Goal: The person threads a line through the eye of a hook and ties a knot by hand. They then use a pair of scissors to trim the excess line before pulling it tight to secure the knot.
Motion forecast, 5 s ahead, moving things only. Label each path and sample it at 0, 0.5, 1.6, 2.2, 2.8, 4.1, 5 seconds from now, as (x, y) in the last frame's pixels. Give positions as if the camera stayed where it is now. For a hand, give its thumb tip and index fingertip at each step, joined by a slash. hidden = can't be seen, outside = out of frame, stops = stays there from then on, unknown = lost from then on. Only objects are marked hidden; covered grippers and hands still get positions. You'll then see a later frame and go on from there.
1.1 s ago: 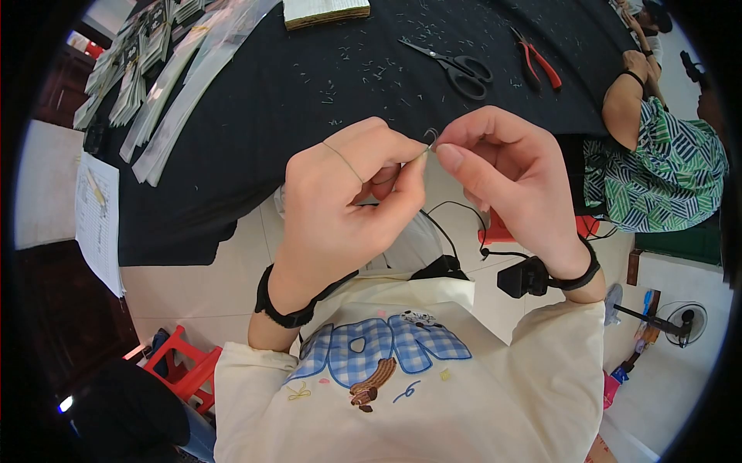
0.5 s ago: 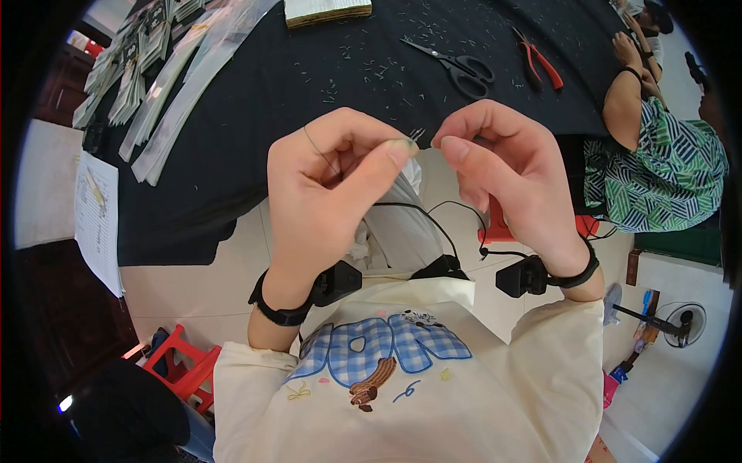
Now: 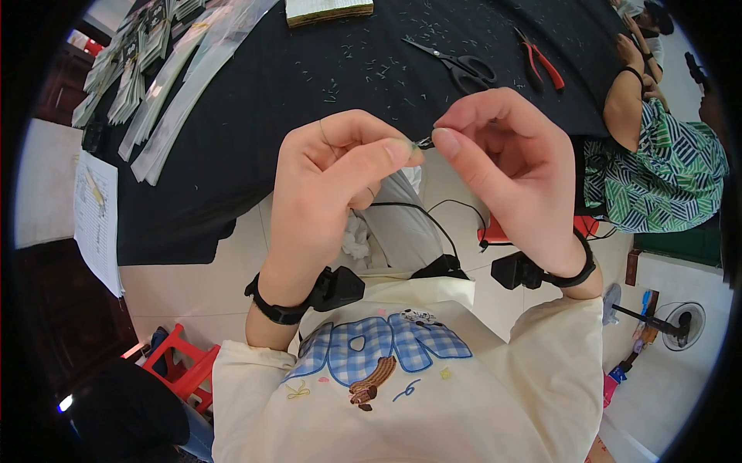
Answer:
metal fishing hooks: (424, 142) (412, 151) (407, 125) (399, 101) (396, 103) (367, 77) (367, 80)
thin green fishing line: (323, 134) (334, 134) (330, 124) (322, 153) (326, 158) (315, 106) (306, 85)
left hand: (395, 147)/(407, 148) (399, 153)/(403, 162) (397, 133)/(397, 140) (387, 122)/(391, 117) (387, 126)/(391, 116) (362, 95)/(362, 98) (355, 82)/(360, 93)
right hand: (447, 147)/(444, 129) (438, 166)/(430, 147) (479, 74)/(476, 60) (420, 119)/(415, 109) (409, 122)/(404, 117) (473, 78)/(478, 67) (485, 88)/(486, 61)

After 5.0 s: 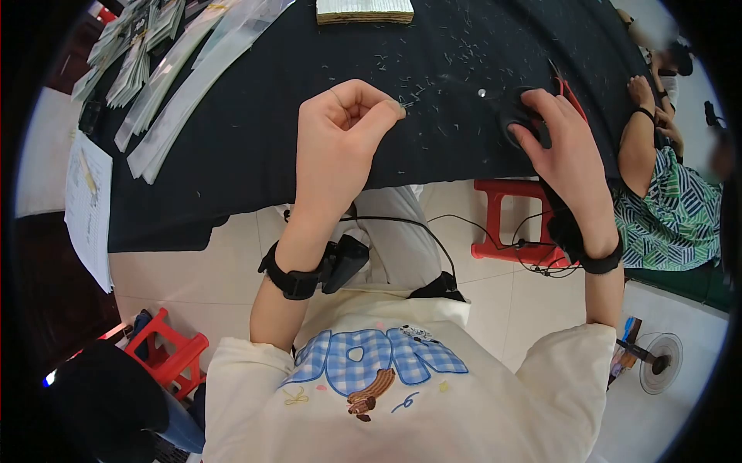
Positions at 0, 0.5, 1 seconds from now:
metal fishing hooks: (408, 105) (411, 109) (411, 121)
black-handled scissors: (501, 103) (522, 122) (494, 144)
right hand: (521, 128)/(528, 99) (542, 146)/(547, 117) (518, 176)/(525, 123)

